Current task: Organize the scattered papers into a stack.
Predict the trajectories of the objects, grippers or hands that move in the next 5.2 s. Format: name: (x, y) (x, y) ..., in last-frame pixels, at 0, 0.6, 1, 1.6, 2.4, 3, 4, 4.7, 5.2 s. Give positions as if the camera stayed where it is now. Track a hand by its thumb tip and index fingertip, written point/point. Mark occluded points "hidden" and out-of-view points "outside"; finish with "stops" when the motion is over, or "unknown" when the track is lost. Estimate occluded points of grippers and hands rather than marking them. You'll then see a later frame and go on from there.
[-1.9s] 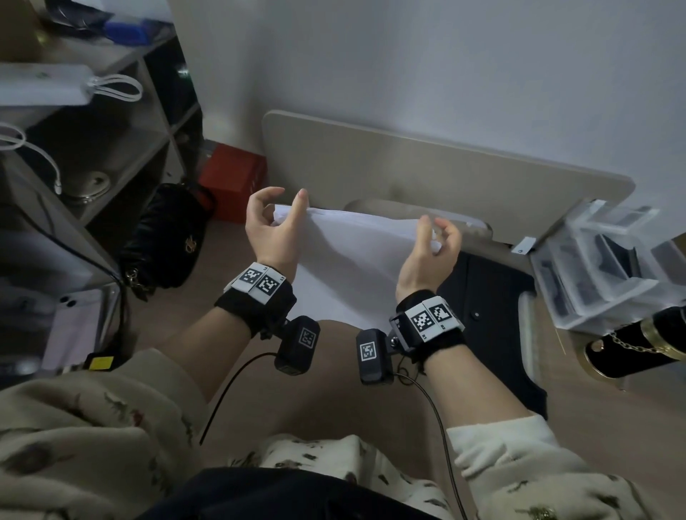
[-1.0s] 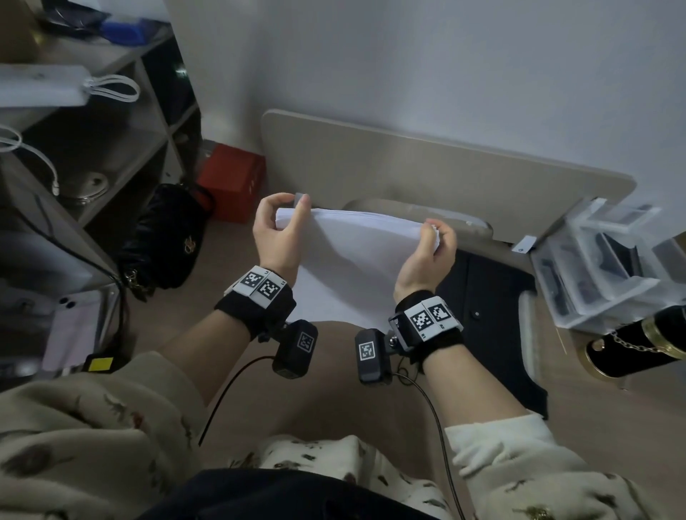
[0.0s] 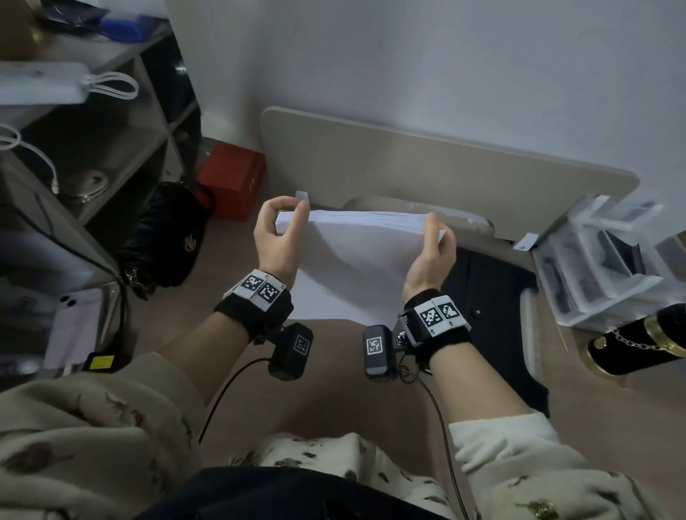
stack of white paper: (354, 266) (355, 262) (351, 246) (351, 247) (349, 248) (344, 246) (350, 283) (351, 259) (342, 255)
left hand: (306, 202)/(303, 204) (331, 210)/(321, 216) (327, 202)/(316, 208) (300, 190)/(303, 198) (327, 260)/(318, 244) (324, 262)/(316, 250) (316, 267)/(313, 259) (303, 261)/(297, 246) (298, 266)/(288, 251)
right hand: (432, 214)/(423, 229) (410, 214)/(415, 220) (396, 229)/(399, 232) (418, 209)/(414, 213) (372, 258)/(392, 247) (365, 263)/(373, 262) (366, 256)/(384, 261) (415, 241)/(417, 251) (395, 242)/(409, 242)

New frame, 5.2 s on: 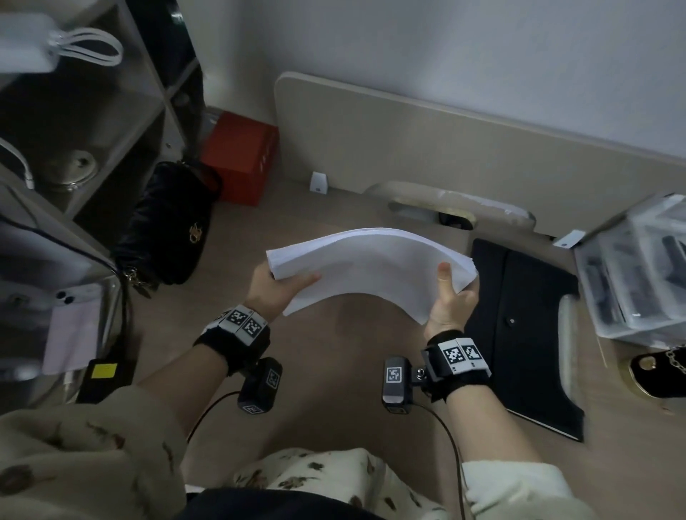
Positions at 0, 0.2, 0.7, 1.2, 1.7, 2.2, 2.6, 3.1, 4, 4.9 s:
stack of white paper: (370, 265) (369, 268) (370, 272) (369, 271) (369, 272) (369, 279) (368, 273) (364, 275) (364, 268) (395, 272)
left hand: (318, 273)/(306, 255) (307, 243)/(296, 228) (300, 229)/(278, 218) (299, 228)/(273, 217) (300, 225)/(287, 222) (297, 222)/(294, 232) (307, 246)/(292, 223) (320, 268)/(307, 249) (319, 275)/(302, 261) (352, 256)/(329, 256)
right hand: (436, 256)/(449, 253) (456, 250)/(458, 254) (458, 257)/(450, 270) (459, 249)/(447, 263) (458, 252)/(447, 260) (462, 248)/(450, 264) (421, 271)/(443, 262) (412, 289)/(428, 272) (408, 304)/(424, 297) (448, 289)/(510, 257)

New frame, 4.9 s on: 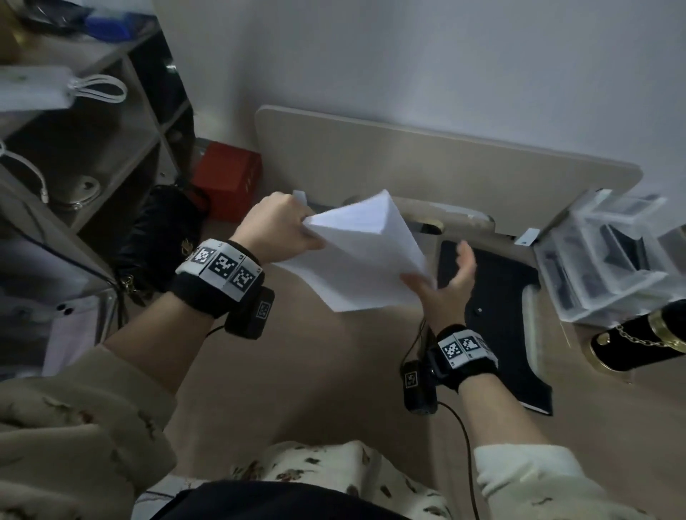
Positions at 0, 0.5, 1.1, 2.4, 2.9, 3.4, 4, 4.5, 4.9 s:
stack of white paper: (359, 257) (362, 257) (352, 242) (357, 253) (359, 261) (354, 254) (352, 266) (357, 266) (357, 258)
left hand: (320, 243)/(300, 242) (347, 217)/(332, 185) (324, 250)/(318, 231) (333, 272)/(324, 256) (331, 287)/(322, 269) (334, 288)/(321, 278) (319, 305)/(307, 295) (318, 305)/(305, 293) (318, 297)/(315, 281)
right hand: (406, 269)/(459, 242) (383, 271)/(400, 285) (378, 272)/(385, 270) (378, 280)/(386, 271) (370, 291)/(377, 285) (373, 289)/(379, 282) (374, 301)/(379, 301) (370, 305)/(374, 308) (383, 282)/(394, 270)

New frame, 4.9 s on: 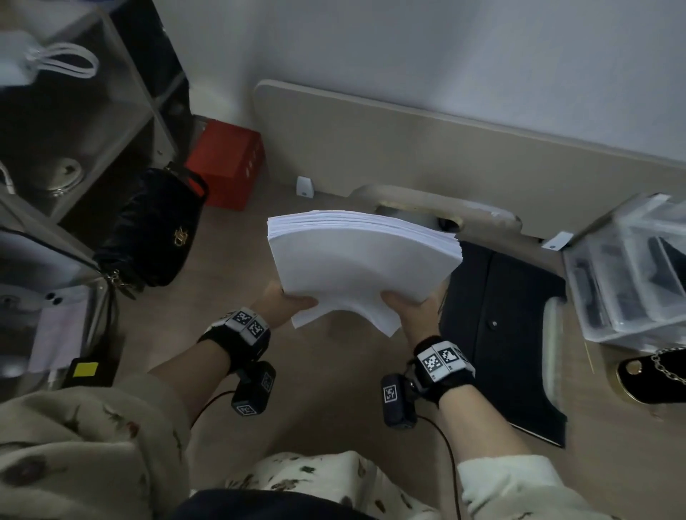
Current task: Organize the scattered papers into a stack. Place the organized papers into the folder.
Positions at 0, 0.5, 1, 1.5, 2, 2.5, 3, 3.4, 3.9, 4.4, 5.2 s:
stack of white paper: (359, 266) (359, 271) (356, 274) (358, 274) (359, 275) (352, 264) (329, 290) (321, 291) (289, 284) (279, 287) (273, 286)
left hand: (315, 304)/(313, 285) (333, 258)/(329, 226) (324, 223)/(324, 218) (314, 210)/(316, 224) (329, 277)/(327, 246) (320, 254)/(317, 227) (305, 262)/(304, 263) (295, 302)/(290, 298) (262, 295)/(254, 292) (251, 294)/(239, 289) (245, 295)/(210, 274)
right hand: (386, 296)/(398, 286) (405, 242)/(411, 232) (422, 236)/(412, 236) (424, 235)/(413, 235) (426, 233)/(415, 236) (402, 237)/(399, 230) (355, 297)/(363, 299) (343, 295)/(354, 299) (310, 310)/(317, 307) (304, 309)/(317, 315) (303, 309)/(321, 311)

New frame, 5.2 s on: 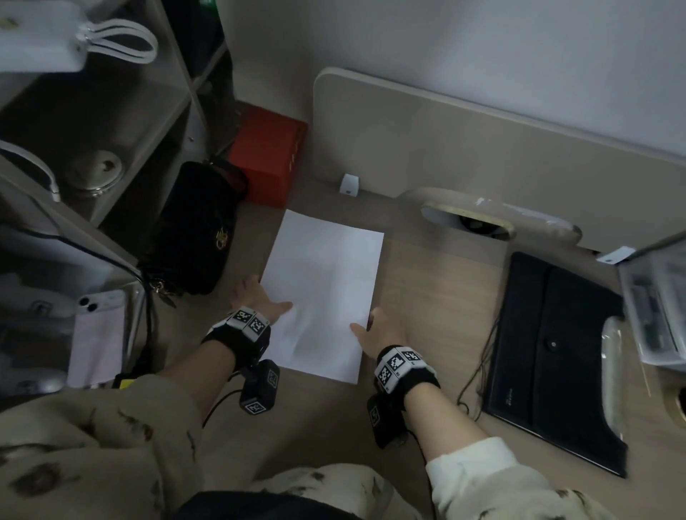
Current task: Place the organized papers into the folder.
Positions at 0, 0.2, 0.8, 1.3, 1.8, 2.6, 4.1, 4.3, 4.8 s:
black accordion folder: (555, 354) (555, 354) (555, 354) (561, 353) (530, 345) (528, 345) (480, 306) (485, 304) (528, 312)
left hand: (291, 304)/(251, 278) (290, 304)/(253, 271) (347, 314)/(337, 290) (436, 334)/(434, 322) (466, 361)/(447, 343) (457, 370)/(446, 350) (476, 347)/(451, 303) (464, 335)/(446, 301) (483, 300)/(476, 287)
right hand: (354, 321)/(369, 322) (369, 329)/(379, 328) (455, 364)/(454, 357) (498, 383)/(510, 353) (495, 374)/(530, 353) (509, 383)/(528, 349) (603, 357)/(614, 317) (623, 355)/(632, 318) (635, 366)/(657, 327)

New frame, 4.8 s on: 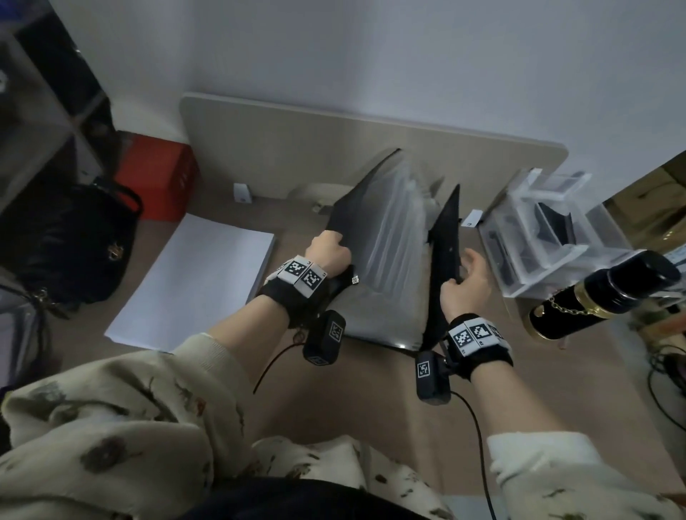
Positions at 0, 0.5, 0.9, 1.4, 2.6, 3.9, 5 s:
black accordion folder: (386, 263) (375, 261) (381, 255) (378, 241) (371, 225) (339, 232) (351, 232)
left hand: (336, 253)/(337, 248) (320, 255)/(328, 257) (314, 249)/(320, 242) (314, 249)/(323, 249) (322, 265)/(326, 257) (312, 269)/(343, 229) (300, 257)/(309, 228)
right hand: (456, 282)/(465, 250) (451, 287)/(443, 268) (461, 297)/(472, 273) (444, 271)/(456, 237) (442, 270)/(445, 229) (335, 232)/(392, 243) (368, 251)/(405, 223)

